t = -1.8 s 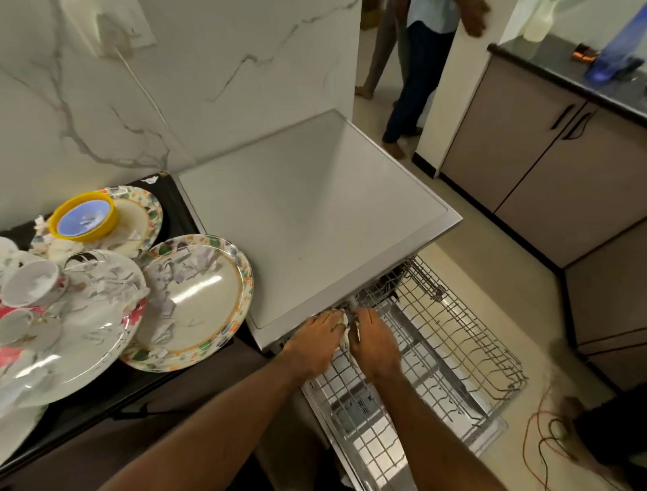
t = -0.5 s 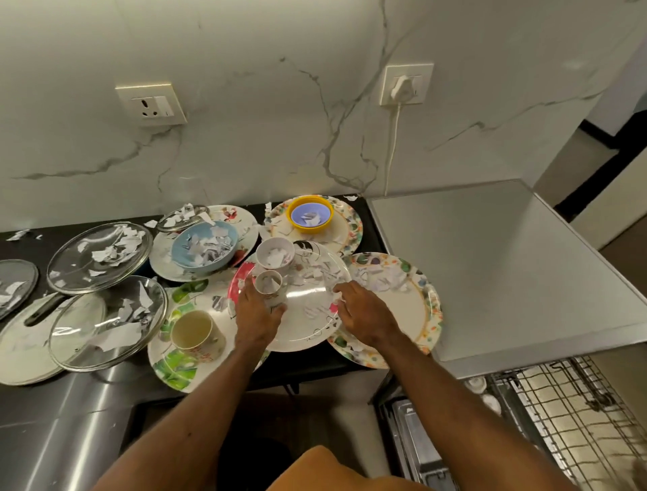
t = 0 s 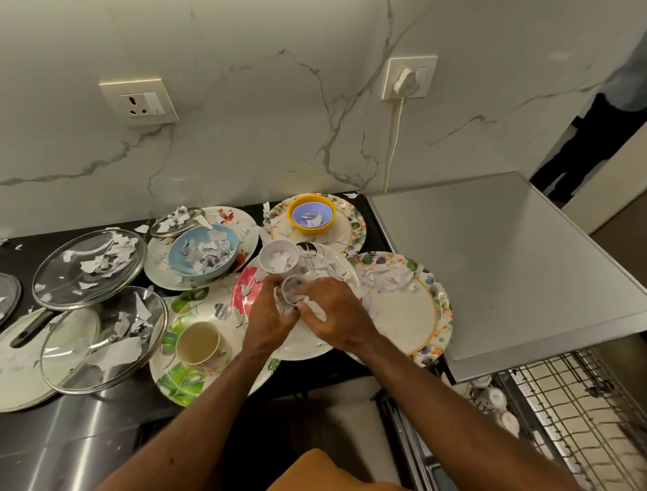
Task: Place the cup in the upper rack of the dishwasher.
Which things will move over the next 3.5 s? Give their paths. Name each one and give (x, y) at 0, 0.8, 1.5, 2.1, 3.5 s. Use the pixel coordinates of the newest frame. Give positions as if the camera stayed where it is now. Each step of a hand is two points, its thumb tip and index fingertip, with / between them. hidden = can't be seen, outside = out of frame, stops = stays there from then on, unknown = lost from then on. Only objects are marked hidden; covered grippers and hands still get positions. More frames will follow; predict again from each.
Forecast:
small white teacup: (292, 291) (306, 287) (312, 291) (355, 291) (542, 449)
left hand: (304, 308)/(288, 282) (305, 305)/(299, 267) (310, 308)/(305, 272) (356, 283)/(352, 290) (517, 358)/(534, 343)
right hand: (303, 304)/(297, 289) (313, 299)/(320, 301) (329, 303)/(330, 303) (362, 290)/(361, 290) (530, 451)/(553, 451)

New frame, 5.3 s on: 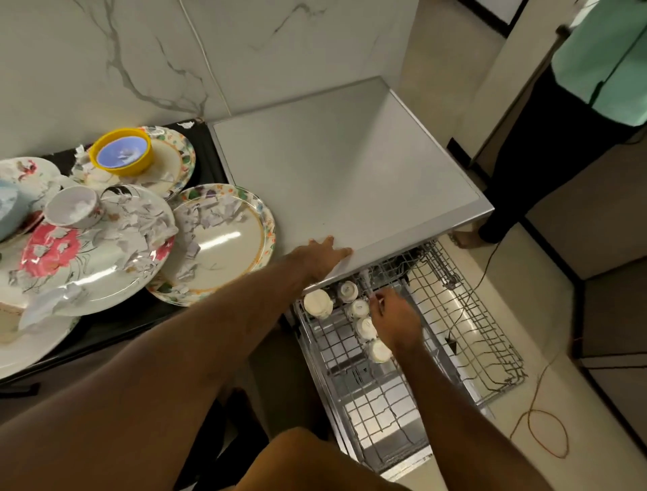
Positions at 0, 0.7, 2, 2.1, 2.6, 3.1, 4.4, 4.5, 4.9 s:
small white floral bowl: (74, 208) (74, 208) (67, 203) (78, 209) (117, 220) (98, 213) (307, 231) (349, 245) (415, 283)
left hand: (328, 275)/(344, 252) (187, 258)/(188, 230) (100, 218)/(45, 204) (107, 229)/(55, 199) (133, 254)/(100, 197) (113, 251)/(89, 192) (297, 236)/(305, 239) (318, 253)/(323, 241) (333, 249)/(370, 237)
right hand: (369, 295)/(375, 298) (211, 263)/(218, 247) (211, 258)/(217, 233) (202, 248)/(216, 232) (127, 247)/(110, 217) (127, 250)/(106, 235) (333, 227)/(314, 233) (367, 241)/(345, 245) (407, 277)/(429, 286)

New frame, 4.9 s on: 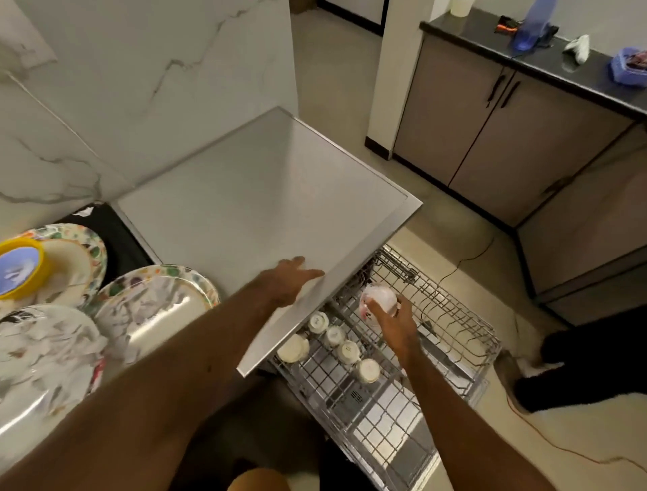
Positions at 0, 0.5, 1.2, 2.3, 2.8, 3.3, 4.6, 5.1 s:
small white floral bowl: (377, 302) (363, 310) (354, 294) hidden (360, 295) stops
small periwinkle blue bowl: (14, 269) (14, 269) (14, 269) (14, 269) (14, 269) (14, 269) (25, 276) (72, 332)
left hand: (288, 296)/(320, 271) (289, 299)/(332, 244) (291, 298)/(331, 239) (290, 300)/(328, 247) (164, 320)/(156, 290) (22, 320)/outside outside/(0, 305) (48, 377)/outside
right hand: (368, 300)/(391, 297) (354, 323)/(371, 296) (339, 299)/(360, 278) (355, 270)/(368, 262) (166, 320)/(183, 300) (150, 347)/(149, 314) (101, 302)/(123, 293) (86, 320)/(92, 308)

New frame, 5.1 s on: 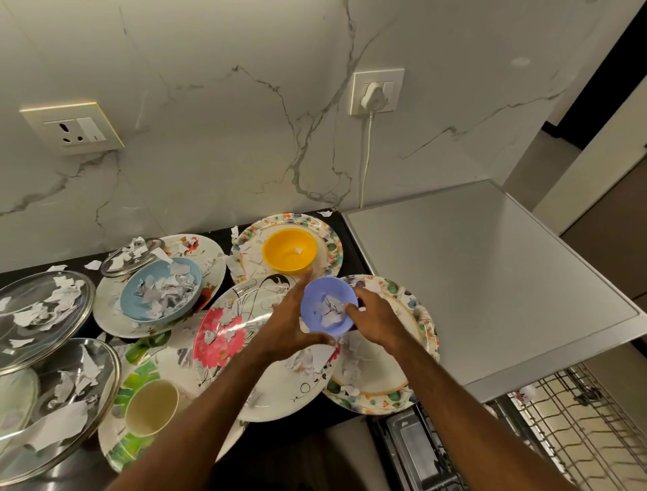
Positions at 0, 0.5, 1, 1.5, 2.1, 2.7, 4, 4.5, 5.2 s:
small periwinkle blue bowl: (329, 306) (320, 311) (304, 296) (418, 308) (578, 401) (545, 421) (548, 378) (551, 385) (551, 385)
left hand: (335, 337)/(315, 273) (336, 341)/(315, 285) (309, 333)/(299, 270) (443, 344)/(426, 305) (507, 363)/(538, 358) (533, 356)/(587, 331) (530, 361)/(584, 328) (490, 355)/(505, 317) (309, 321)/(306, 299)
right hand: (348, 302)/(346, 293) (331, 310)/(324, 294) (342, 334)/(332, 323) (455, 309)/(423, 314) (612, 396)/(626, 404) (560, 423)/(586, 415) (575, 380)/(601, 372) (499, 344)/(508, 319) (357, 362)/(364, 324)

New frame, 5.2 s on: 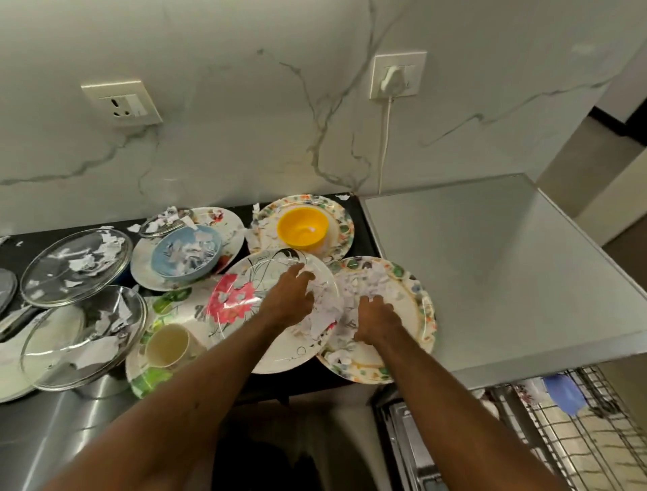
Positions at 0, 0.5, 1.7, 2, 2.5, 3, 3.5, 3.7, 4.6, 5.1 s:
yellow bowl: (303, 228) (303, 228) (355, 280) (347, 279) (348, 278) (411, 306) (572, 400) (604, 432) (587, 439) (599, 447)
left hand: (311, 291)/(310, 272) (312, 269)/(309, 257) (335, 304)/(332, 292) (338, 285)/(330, 258) (332, 279)/(333, 253) (415, 292)/(421, 279) (542, 360)/(558, 347) (533, 344)/(573, 340) (539, 349)/(601, 327) (545, 355)/(589, 324)
right hand: (353, 335)/(365, 302) (355, 337)/(365, 298) (374, 291)/(380, 281) (364, 290)/(375, 274) (358, 301)/(370, 268) (462, 300)/(440, 305) (612, 415)/(593, 410) (639, 435)/(629, 445) (606, 448)/(619, 446) (598, 417)/(617, 418)

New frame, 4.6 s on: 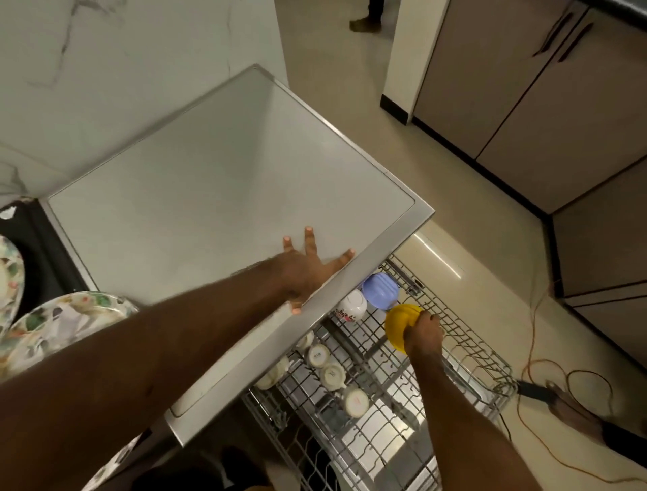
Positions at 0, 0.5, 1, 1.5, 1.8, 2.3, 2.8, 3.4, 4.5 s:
cream mug with red pattern: outside outside outside outside outside outside outside (293, 447) (287, 395)
left hand: (295, 306)/(348, 245) (296, 314)/(334, 249) (131, 361)/(129, 317) outside outside outside outside (182, 441)/(197, 390) (181, 411)/(205, 363)
right hand: (413, 333)/(424, 322) (374, 336)/(395, 322) (149, 367)/(171, 320) outside outside outside outside (286, 455)/(309, 420) (283, 416)/(285, 370)

